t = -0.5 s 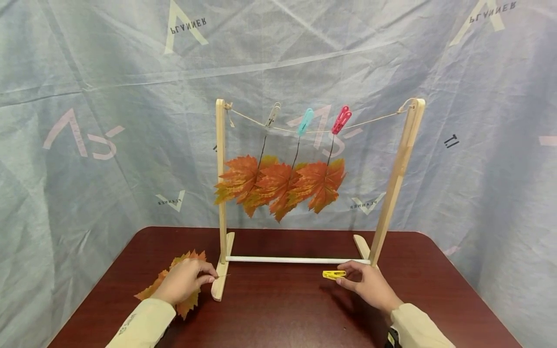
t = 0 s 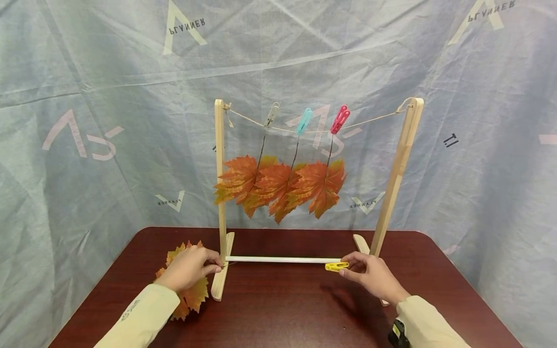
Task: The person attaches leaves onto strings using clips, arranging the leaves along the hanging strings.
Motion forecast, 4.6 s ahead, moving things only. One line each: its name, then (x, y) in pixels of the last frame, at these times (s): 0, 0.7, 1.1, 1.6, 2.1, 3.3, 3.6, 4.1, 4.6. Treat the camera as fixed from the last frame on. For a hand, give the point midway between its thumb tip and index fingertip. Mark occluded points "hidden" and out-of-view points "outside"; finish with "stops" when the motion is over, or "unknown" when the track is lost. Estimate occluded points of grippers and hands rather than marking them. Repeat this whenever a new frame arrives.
orange maple leaf: (185, 283) (207, 297) (230, 291) (255, 278) (275, 272) (313, 255) (321, 250) (330, 236) (342, 224)
yellow clothespin: (337, 266) (340, 252) (344, 245) (344, 234) (348, 228) (358, 196) (365, 185) (374, 165) (384, 146)
left hand: (233, 268) (252, 257) (266, 247) (282, 234) (299, 229) (333, 210) (343, 205) (353, 189) (365, 176)
right hand: (349, 266) (351, 251) (352, 238) (354, 230) (357, 223) (370, 194) (378, 181) (388, 160) (398, 141)

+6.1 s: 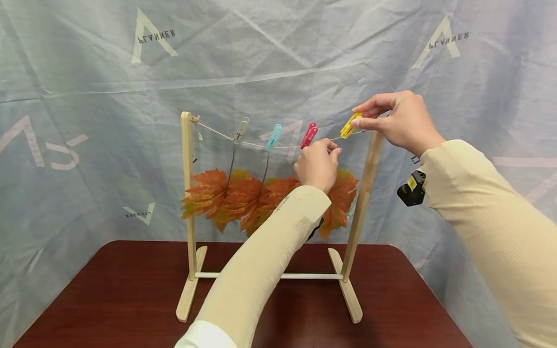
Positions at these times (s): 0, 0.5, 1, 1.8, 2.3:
orange maple leaf: (338, 200) (338, 199) (337, 197) (325, 195) (325, 195)
left hand: (349, 149) (349, 149) (347, 150) (335, 160) (308, 173)
right hand: (362, 120) (357, 122) (354, 124) (356, 116) (359, 143)

